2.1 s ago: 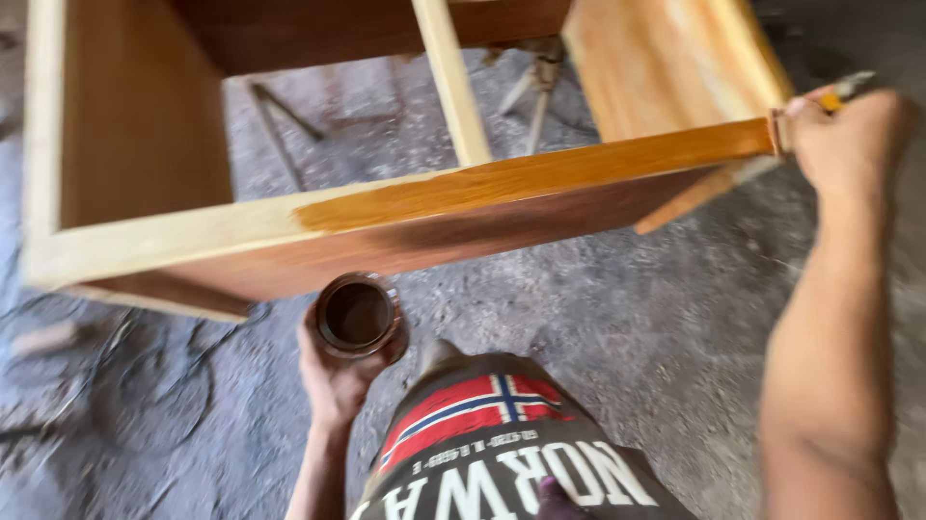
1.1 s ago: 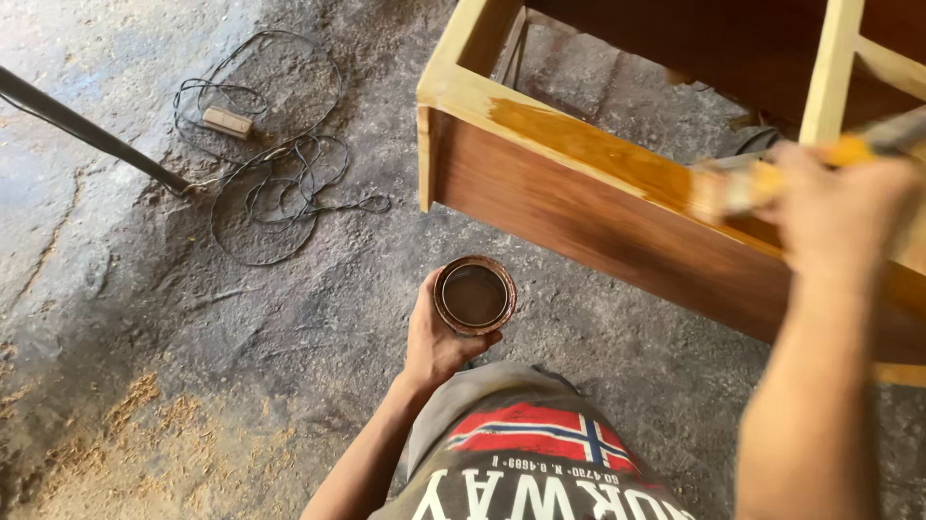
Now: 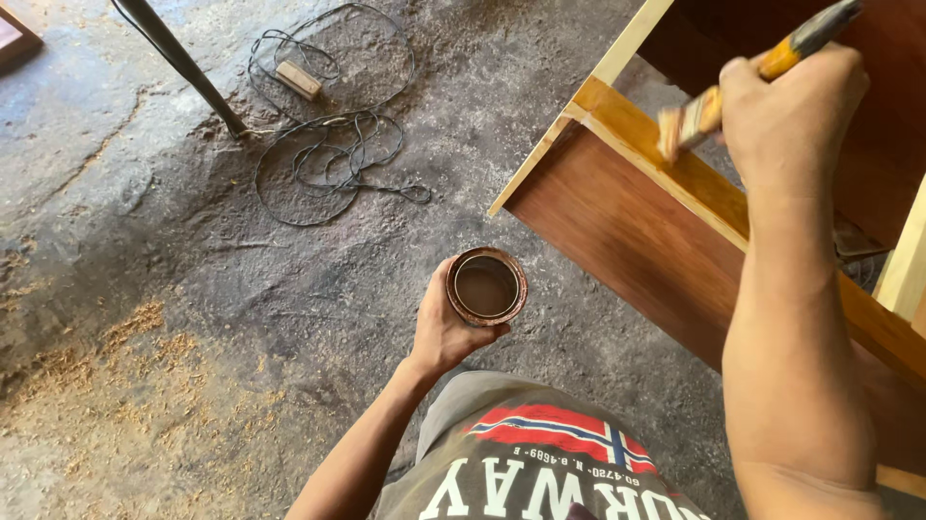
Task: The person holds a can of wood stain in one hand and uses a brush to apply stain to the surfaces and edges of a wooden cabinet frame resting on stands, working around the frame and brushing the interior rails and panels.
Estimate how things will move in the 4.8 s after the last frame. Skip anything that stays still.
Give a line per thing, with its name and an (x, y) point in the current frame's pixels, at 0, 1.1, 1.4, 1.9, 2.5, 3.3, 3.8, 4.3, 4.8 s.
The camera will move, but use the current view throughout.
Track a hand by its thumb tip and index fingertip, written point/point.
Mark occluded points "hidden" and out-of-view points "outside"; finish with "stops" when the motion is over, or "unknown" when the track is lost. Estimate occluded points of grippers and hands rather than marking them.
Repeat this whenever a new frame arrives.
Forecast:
open can of wood stain: (486, 286) (511, 294) (522, 284) (534, 285) (564, 288) (674, 345) (811, 382) outside outside
paintbrush with yellow and black handle: (752, 78) (605, 197) (743, 308) (607, 245) (899, 435) outside outside outside outside
left hand: (506, 323)/(467, 256) (527, 335)/(495, 260) (536, 327)/(503, 250) (556, 332)/(528, 252) (571, 336)/(555, 254) (692, 402)/(660, 298) (864, 405)/(752, 327) outside outside
right hand: (721, 50)/(718, 66) (601, 220)/(601, 201) (734, 321)/(735, 304) (593, 261)/(603, 247) (875, 441)/(879, 423) outside outside outside outside

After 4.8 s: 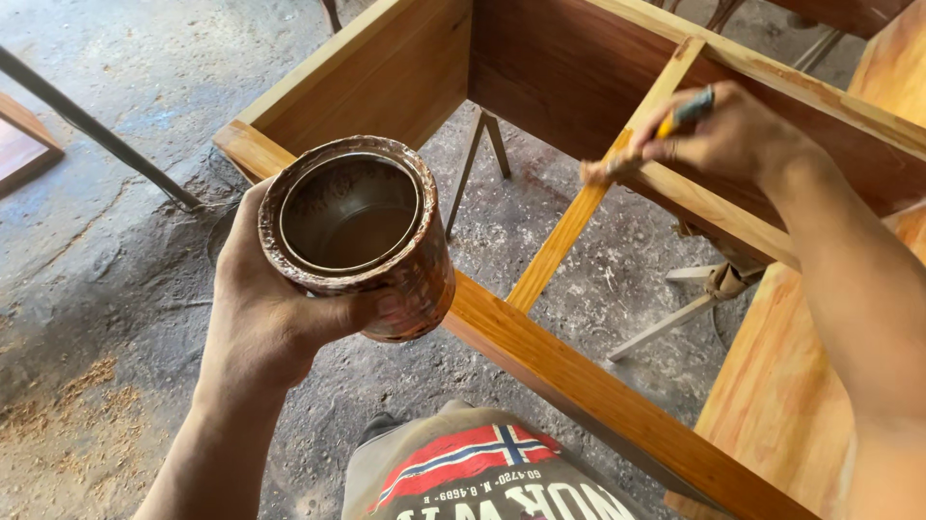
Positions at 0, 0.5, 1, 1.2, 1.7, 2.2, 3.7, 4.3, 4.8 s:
open can of wood stain: (362, 234) (420, 203) (447, 209) (446, 207) (455, 209) (460, 207) (450, 209) (454, 195) (413, 133)
paintbrush with yellow and black handle: (651, 137) (689, 87) (693, 44) (749, 7) (729, 23) (681, 41) (732, 59) (767, 120) (800, 256)
left hand: (400, 300)/(330, 175) (458, 259)/(389, 144) (483, 255)/(420, 151) (482, 251)/(421, 148) (485, 251)/(434, 162) (492, 244)/(441, 157) (480, 246)/(427, 161) (478, 238)/(437, 145) (410, 178)/(411, 94)
right hand: (652, 150)/(646, 144) (676, 98)/(677, 88) (685, 32)/(690, 27) outside (701, 21)/(704, 14) (682, 30)/(685, 27) (715, 69)/(667, 52) (758, 136)/(762, 118) (788, 260)/(798, 248)

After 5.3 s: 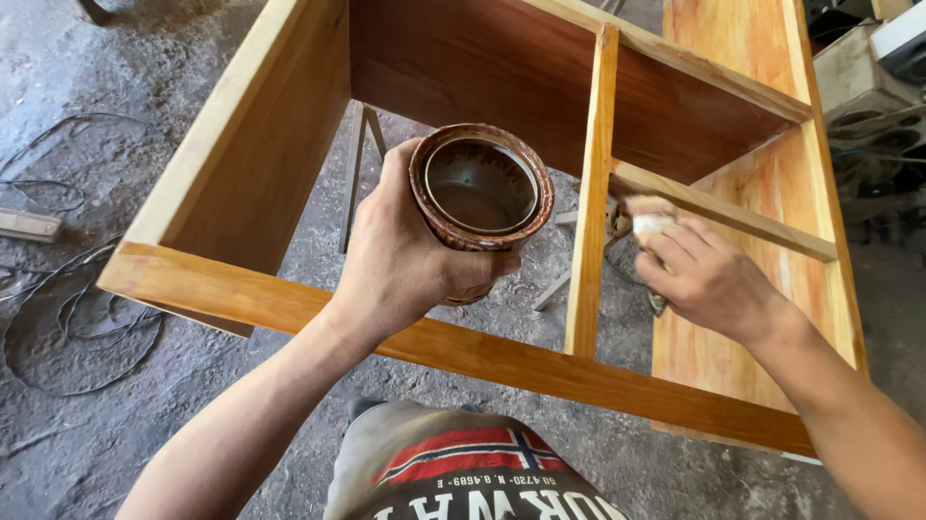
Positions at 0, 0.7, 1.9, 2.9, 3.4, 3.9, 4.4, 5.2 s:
open can of wood stain: (479, 207) (556, 233) (588, 250) (579, 245) (582, 248) (576, 245) (593, 252) (637, 262)
paintbrush with yellow and black handle: (653, 253) (647, 227) (741, 179) (685, 129) (833, 214) (871, 224) (749, 257) (697, 250)
left hand: (514, 261)/(448, 150) (594, 272)/(523, 177) (621, 293)/(569, 194) (611, 289)/(556, 191) (616, 290)/(561, 189) (611, 292)/(555, 193) (627, 296)/(569, 201) (671, 307)/(623, 204)
right hand: (656, 260)/(653, 254) (648, 257)/(652, 251) (750, 182)/(750, 182) (686, 128)/(690, 137) (828, 203)/(842, 214) (855, 215)/(873, 219) (752, 262)/(755, 262) (696, 280)/(701, 277)

